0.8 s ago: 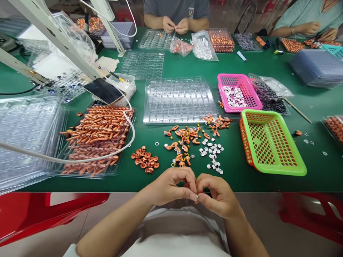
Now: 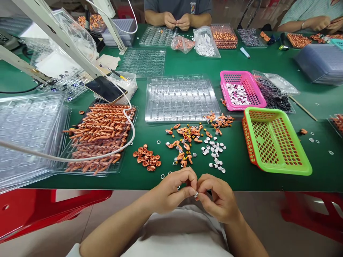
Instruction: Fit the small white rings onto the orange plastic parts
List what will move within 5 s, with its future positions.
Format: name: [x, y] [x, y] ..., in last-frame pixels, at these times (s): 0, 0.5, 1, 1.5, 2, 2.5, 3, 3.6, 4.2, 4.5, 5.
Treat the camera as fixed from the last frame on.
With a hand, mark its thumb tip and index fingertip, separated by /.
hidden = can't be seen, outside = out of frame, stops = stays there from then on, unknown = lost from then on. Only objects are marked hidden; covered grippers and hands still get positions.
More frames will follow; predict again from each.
orange plastic part: [197, 197] [197, 195] [197, 196] [197, 196] [196, 193] [206, 185] [186, 202] [162, 202] [210, 211] [211, 209] [213, 195]
small white ring: [196, 194] [196, 194] [195, 195] [195, 195] [195, 190] [206, 182] [187, 199] [159, 199] [208, 206] [210, 204] [213, 191]
small gray and white disc: hidden hidden hidden hidden hidden hidden hidden hidden hidden [206, 150] [208, 173]
left hand: [197, 189]/[194, 194] [197, 189]/[195, 195] [198, 191]/[195, 196] [197, 190]/[192, 196] [193, 185]/[191, 191] [174, 172]/[174, 177] [162, 164]/[169, 165] [150, 164]/[154, 161] [202, 154]/[204, 153] [204, 153]/[204, 154] [205, 173]/[207, 175]
right hand: [200, 195]/[200, 198] [200, 194]/[198, 194] [199, 196]/[198, 196] [199, 196]/[198, 198] [199, 191]/[198, 194] [208, 185]/[208, 186] [191, 200]/[193, 205] [163, 199]/[163, 204] [213, 210]/[215, 213] [214, 208]/[216, 210] [217, 194]/[218, 198]

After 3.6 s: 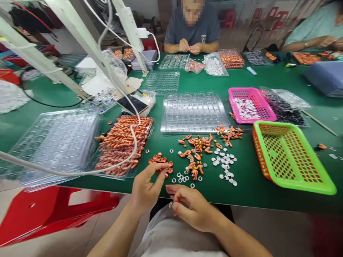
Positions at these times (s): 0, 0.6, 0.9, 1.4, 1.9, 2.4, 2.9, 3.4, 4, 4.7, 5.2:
orange plastic part: [174, 208] [221, 224] [222, 221] [223, 206] [210, 198] [207, 188] [207, 189] [206, 190] [209, 196] [212, 190] [206, 193]
small white ring: [171, 205] [219, 218] [221, 217] [223, 202] [210, 196] [205, 186] [205, 187] [205, 188] hidden hidden hidden
small gray and white disc: hidden hidden [215, 161] [218, 183] [211, 185] [205, 186] [205, 187] [205, 188] [205, 191] [207, 187] hidden
left hand: [164, 171]/[168, 167] [212, 164]/[213, 164] [213, 163]/[214, 164] [215, 183]/[217, 185] [205, 185]/[210, 183] [205, 189]/[208, 187] [205, 189]/[208, 187] [206, 190]/[210, 189] [204, 193]/[210, 193] [208, 188]/[207, 186] [204, 188]/[203, 193]
right hand: [175, 206]/[175, 210] [224, 224]/[226, 226] [225, 221]/[228, 223] [228, 206]/[229, 209] [214, 202]/[212, 201] [210, 187]/[212, 194] [210, 188]/[212, 195] [209, 189]/[212, 195] [205, 190]/[210, 194] [211, 194]/[211, 188] [205, 200]/[206, 193]

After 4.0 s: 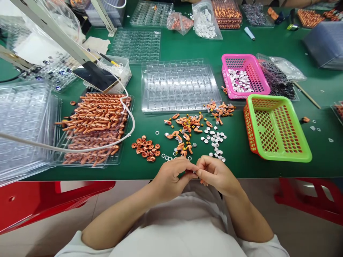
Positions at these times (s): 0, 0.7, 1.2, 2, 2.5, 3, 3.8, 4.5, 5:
orange plastic part: [199, 176] [202, 170] [196, 173] [200, 175] [195, 176] [207, 177] [195, 177] [199, 176] [203, 171]
small white ring: hidden hidden hidden hidden [194, 175] [210, 175] [198, 176] [200, 173] [204, 169]
small gray and white disc: [195, 171] [197, 168] hidden hidden [194, 174] [210, 174] [198, 175] [200, 172] [204, 168]
left hand: [194, 173]/[200, 172] [197, 168]/[197, 167] [194, 169]/[193, 173] [196, 172]/[197, 174] [195, 180]/[192, 174] [169, 158]/[171, 155] [186, 150]/[188, 148] [200, 167]/[202, 158] [199, 167]/[199, 161]
right hand: [195, 170]/[200, 173] [201, 173]/[201, 168] [195, 179]/[196, 173] [201, 177]/[198, 171] [199, 178]/[195, 178] [211, 175]/[210, 177] [202, 178]/[200, 178] [205, 177]/[202, 178] [207, 170]/[205, 173]

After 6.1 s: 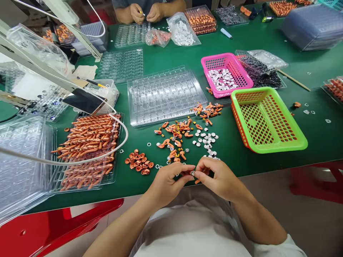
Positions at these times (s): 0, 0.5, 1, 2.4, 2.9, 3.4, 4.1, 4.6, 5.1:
orange plastic part: [196, 178] [195, 176] [192, 173] [193, 174] [193, 173] [193, 173] [191, 179] [186, 175] [189, 171]
small gray and white disc: [193, 173] [192, 171] [190, 168] [191, 169] [190, 168] [191, 168] [188, 175] [187, 172] [185, 169]
left hand: [192, 176]/[198, 170] [192, 173]/[195, 168] [190, 171]/[191, 166] [190, 171]/[192, 167] [189, 170]/[191, 166] [190, 169]/[192, 167] [189, 177]/[193, 173] [185, 179]/[190, 172] [186, 172]/[188, 167]
right hand: [196, 172]/[197, 178] [195, 170]/[195, 174] [193, 166]/[193, 171] [194, 167]/[194, 172] [194, 167]/[194, 171] [193, 166]/[193, 170] [193, 173]/[193, 176] [191, 174]/[188, 178] [189, 175]/[186, 171]

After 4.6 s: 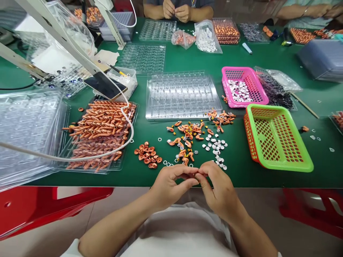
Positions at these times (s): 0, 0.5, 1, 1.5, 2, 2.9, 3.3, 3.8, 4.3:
orange plastic part: [196, 176] [200, 173] [203, 173] [201, 174] [201, 176] [206, 175] [205, 174] stops
left hand: [196, 180]/[201, 173] [198, 173]/[199, 168] [198, 172]/[200, 169] [200, 173]/[201, 170] [201, 179]/[201, 170] [197, 175]/[203, 170] stops
right hand: [201, 175]/[199, 179] [199, 176]/[197, 172] [201, 175]/[200, 172] [201, 175]/[200, 176] [202, 175]/[203, 178] [203, 173]/[206, 178] [203, 172]/[205, 178] [203, 173]/[206, 178] [204, 170]/[203, 173]

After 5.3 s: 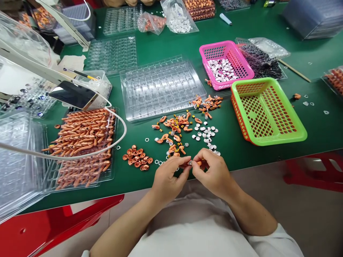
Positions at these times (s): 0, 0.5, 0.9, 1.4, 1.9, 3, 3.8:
orange plastic part: [197, 163] [198, 163] [197, 163] [193, 165] [188, 166] [193, 170] [193, 167]
left hand: [189, 166]/[192, 160] [190, 166]/[193, 162] [190, 166]/[193, 163] [189, 169]/[192, 164] [186, 170]/[190, 167] [188, 169]/[194, 171] [193, 166]/[196, 165]
right hand: [195, 163]/[196, 165] [196, 163]/[198, 167] [195, 163]/[197, 166] [192, 164]/[193, 165] [189, 165]/[190, 170] [193, 164]/[194, 160] [197, 165]/[193, 164]

